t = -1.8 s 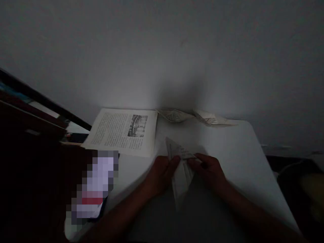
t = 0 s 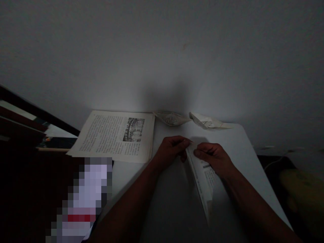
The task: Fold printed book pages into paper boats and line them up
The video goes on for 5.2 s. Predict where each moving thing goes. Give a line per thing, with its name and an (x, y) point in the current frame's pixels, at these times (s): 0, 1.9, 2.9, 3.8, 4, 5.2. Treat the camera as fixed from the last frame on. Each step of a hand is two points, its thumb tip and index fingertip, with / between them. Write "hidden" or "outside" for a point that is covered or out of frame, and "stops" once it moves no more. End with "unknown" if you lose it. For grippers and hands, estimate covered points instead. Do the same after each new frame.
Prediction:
folded printed book page: (202, 177) (204, 189) (192, 176) (193, 178) (194, 178) (193, 174)
left hand: (190, 142)/(191, 146) (194, 152)/(193, 151) (192, 150)/(193, 155) (194, 151)/(194, 148) (195, 152)/(194, 153) (190, 146)/(187, 146)
right hand: (193, 153)/(195, 157) (195, 161)/(196, 166) (196, 153)/(197, 152) (195, 149)/(195, 152) (194, 149)/(195, 154) (193, 151)/(194, 154)

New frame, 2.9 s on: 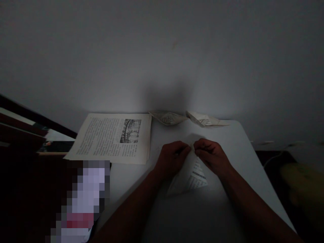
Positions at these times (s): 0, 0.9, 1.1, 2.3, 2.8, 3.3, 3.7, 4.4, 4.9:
folded printed book page: (190, 175) (191, 177) (192, 177) (191, 173) (189, 174) (189, 175) (188, 178) (186, 170) (185, 165)
left hand: (190, 149)/(190, 154) (192, 150)/(191, 147) (192, 151)/(192, 151) (187, 146)/(185, 145) (186, 144)/(184, 152) (186, 141)/(179, 152) (190, 145)/(183, 156) (182, 137)/(178, 149) (176, 134)/(173, 146)
right hand: (194, 152)/(195, 151) (192, 148)/(193, 151) (192, 148)/(193, 153) (190, 150)/(191, 153) (187, 153)/(190, 157) (187, 154)/(188, 153) (189, 153)/(190, 152) (189, 156)/(192, 157) (196, 162)/(198, 162)

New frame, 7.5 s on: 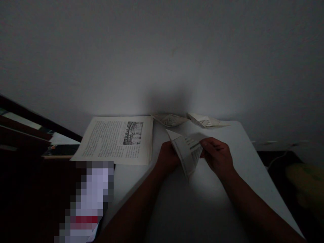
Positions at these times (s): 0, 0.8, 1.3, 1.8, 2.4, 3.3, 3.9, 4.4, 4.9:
folded printed book page: (187, 151) (182, 154) (184, 151) (187, 144) (188, 136) (192, 137) (197, 140) (187, 133) (181, 133)
left hand: (193, 152)/(191, 147) (186, 145)/(186, 137) (190, 146)/(191, 145) (193, 150)/(191, 149) (169, 135)/(176, 129) (175, 137)/(181, 136) (189, 148)/(184, 154) (185, 143)/(185, 144) (184, 143)/(185, 148)
right hand: (202, 143)/(200, 144) (194, 155)/(193, 142) (197, 151)/(196, 141) (202, 148)/(201, 139) (204, 145)/(203, 138) (210, 139)/(209, 143) (217, 133)/(209, 138) (194, 151)/(192, 150) (187, 156)/(188, 156)

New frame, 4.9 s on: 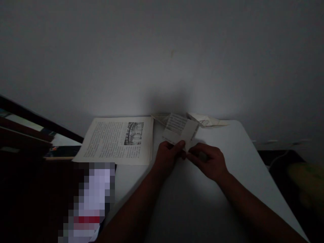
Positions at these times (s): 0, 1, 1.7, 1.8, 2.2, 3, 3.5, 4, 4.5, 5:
folded printed book page: (181, 132) (186, 131) (187, 155) (184, 157) (184, 158) (182, 168) (182, 168) (181, 164) (182, 165) (190, 167)
left hand: (184, 142)/(185, 147) (187, 146)/(186, 150) (188, 154)/(188, 143) (187, 149)/(186, 143) (187, 148)/(187, 143) (188, 152)/(188, 150) (190, 154)/(188, 150) (189, 153)/(187, 153) (188, 153)/(184, 154) (188, 155)/(183, 159)
right hand: (187, 155)/(189, 155) (201, 144)/(198, 149) (202, 148)/(202, 149) (197, 150)/(198, 152) (195, 151)/(196, 149) (198, 157)/(195, 154) (197, 157)/(194, 157) (194, 154)/(197, 153) (193, 156)/(192, 154) (196, 153)/(198, 156)

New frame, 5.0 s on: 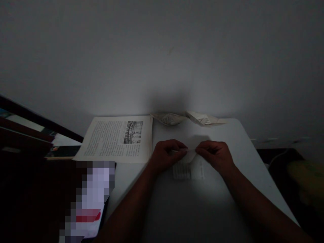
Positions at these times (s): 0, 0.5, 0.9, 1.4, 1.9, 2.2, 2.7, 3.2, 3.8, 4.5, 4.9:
folded printed book page: (188, 165) (194, 172) (194, 173) (193, 171) (193, 168) (191, 163) (188, 154) (188, 153) (190, 154) (188, 156) (188, 156)
left hand: (187, 153)/(182, 157) (192, 152)/(192, 163) (195, 170)/(189, 165) (191, 172)/(185, 164) (198, 168)/(179, 162) (192, 155)/(183, 152) (190, 149)/(185, 147) (182, 142)/(181, 150) (178, 140)/(179, 143) (187, 146)/(181, 150) (181, 142)/(175, 154)
right hand: (195, 151)/(197, 154) (197, 152)/(198, 156) (193, 153)/(196, 156) (194, 151)/(197, 155) (195, 150)/(198, 154) (197, 147)/(201, 151) (200, 145)/(201, 148) (199, 144)/(201, 148) (202, 143)/(203, 147) (198, 144)/(200, 147) (199, 144)/(200, 148)

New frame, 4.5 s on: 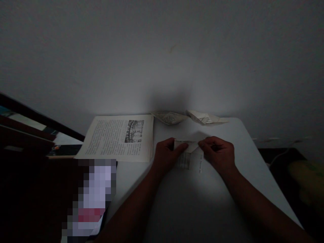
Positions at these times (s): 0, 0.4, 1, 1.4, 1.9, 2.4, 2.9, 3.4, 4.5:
folded printed book page: (188, 155) (189, 155) (190, 155) (190, 155) (191, 162) (194, 181) (197, 186) (193, 188) (193, 152)
left hand: (187, 145)/(182, 149) (182, 141)/(176, 153) (181, 140)/(179, 143) (180, 141)/(179, 145) (189, 154)/(186, 160) (190, 167)/(177, 172) (192, 177)/(183, 175) (195, 175)/(185, 179) (185, 148)/(186, 152)
right hand: (199, 143)/(201, 146) (199, 143)/(201, 147) (201, 141)/(203, 146) (200, 142)/(202, 146) (196, 145)/(199, 149) (193, 158)/(198, 162) (193, 164)/(198, 166) (188, 167)/(193, 168) (200, 139)/(202, 141)

